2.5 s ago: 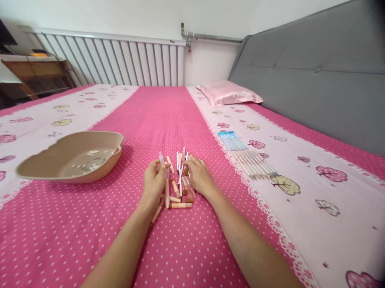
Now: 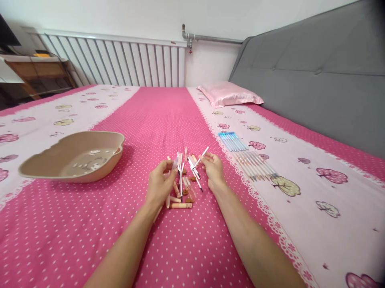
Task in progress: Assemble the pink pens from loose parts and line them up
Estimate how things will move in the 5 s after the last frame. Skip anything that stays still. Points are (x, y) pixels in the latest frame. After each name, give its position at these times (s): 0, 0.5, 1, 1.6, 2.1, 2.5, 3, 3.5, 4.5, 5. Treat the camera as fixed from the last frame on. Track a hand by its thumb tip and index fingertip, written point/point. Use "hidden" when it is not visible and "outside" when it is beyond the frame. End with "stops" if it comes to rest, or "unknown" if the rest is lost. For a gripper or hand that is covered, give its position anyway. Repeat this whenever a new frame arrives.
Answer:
translucent pink pen barrel: (174, 167) (178, 168) (179, 169) (182, 169) (181, 169) (173, 163) stops
white pen refill: (201, 158) (208, 147) (203, 149) (199, 151) (185, 158) (175, 152) (171, 152) stops
right hand: (200, 156)/(205, 154) (212, 143)/(222, 135) (207, 147)/(218, 131) (201, 149)/(209, 133) (188, 158)/(186, 144) (190, 156)/(190, 142) (181, 169)/(182, 162) (183, 164)/(186, 157) (180, 169)/(180, 164) (197, 154)/(193, 152)

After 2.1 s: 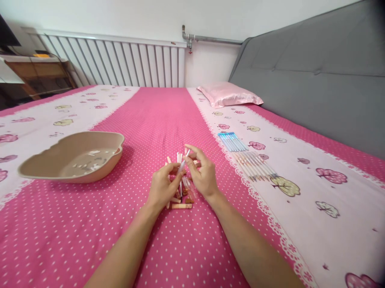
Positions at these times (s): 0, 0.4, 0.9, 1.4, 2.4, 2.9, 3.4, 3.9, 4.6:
translucent pink pen barrel: (181, 169) (172, 163) (170, 163) (170, 163) (171, 163) (170, 163) (170, 163) (173, 163) (188, 174)
white pen refill: (185, 158) (175, 152) (171, 152) (171, 151) (172, 152) (171, 152) (172, 151) (175, 153) (193, 163)
pink pen top section: hidden hidden hidden hidden hidden (199, 149) (195, 155) (195, 162) (210, 137)
left hand: (182, 172)/(184, 166) (176, 167)/(175, 164) (174, 167)/(173, 163) (174, 166)/(172, 163) (173, 166)/(172, 163) (173, 167)/(172, 163) (174, 166)/(172, 163) (176, 168)/(175, 164) (191, 179)/(192, 176)
right hand: (188, 158)/(186, 144) (190, 157)/(190, 142) (181, 169)/(182, 162) (183, 165)/(186, 158) (180, 169)/(180, 165) (197, 154)/(193, 152) (196, 158)/(192, 161) (199, 166)/(197, 164) (206, 143)/(204, 141)

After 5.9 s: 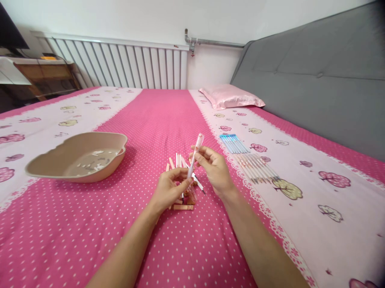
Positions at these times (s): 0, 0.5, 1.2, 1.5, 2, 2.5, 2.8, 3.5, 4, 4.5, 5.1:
pink pen top section: (199, 143) (197, 144) (195, 145) (194, 145) (192, 145) (191, 147) (190, 147) (188, 148) (188, 149) (187, 147) (191, 149)
right hand: (194, 154)/(191, 148) (193, 154)/(190, 148) (191, 156)/(189, 151) (191, 157)/(188, 152) (188, 159)/(185, 154) (186, 162)/(186, 156) (186, 161)/(185, 156) (186, 162)/(184, 158) (185, 166)/(189, 159) (190, 158)/(186, 152) (187, 164)/(189, 152)

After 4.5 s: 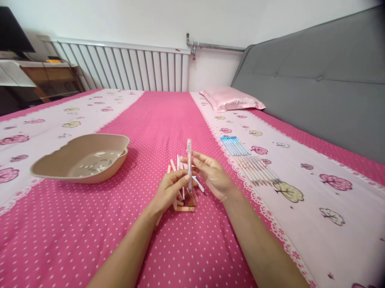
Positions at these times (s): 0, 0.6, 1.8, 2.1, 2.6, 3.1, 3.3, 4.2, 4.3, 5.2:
right hand: (192, 160)/(188, 153) (189, 166)/(191, 154) stops

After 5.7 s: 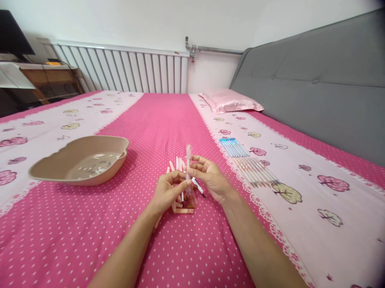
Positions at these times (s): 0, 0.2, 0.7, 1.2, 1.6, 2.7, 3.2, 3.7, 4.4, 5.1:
translucent pink pen barrel: (188, 178) (188, 176) (189, 177) (188, 178) (187, 178) (182, 165) (207, 163) (275, 177) (269, 178) (269, 177)
pink pen top section: (189, 154) (188, 151) (189, 152) (187, 155) (186, 155) (171, 148) (201, 145) (225, 161) (251, 178) (251, 178)
left hand: (194, 180)/(190, 182) (190, 179)/(193, 178) (193, 179)/(194, 181) (193, 181)/(191, 185) (195, 183)/(188, 185) (171, 164)/(171, 161) (140, 230)/(133, 208) (144, 239)/(133, 215) stops
right hand: (187, 169)/(188, 158) (188, 167)/(185, 157) (187, 168)/(187, 158) (185, 171)/(184, 161) (184, 172)/(184, 162) (183, 173)/(184, 169) (209, 171)/(209, 168) (284, 169)/(283, 169) (284, 175)/(285, 175) (281, 174)/(282, 176)

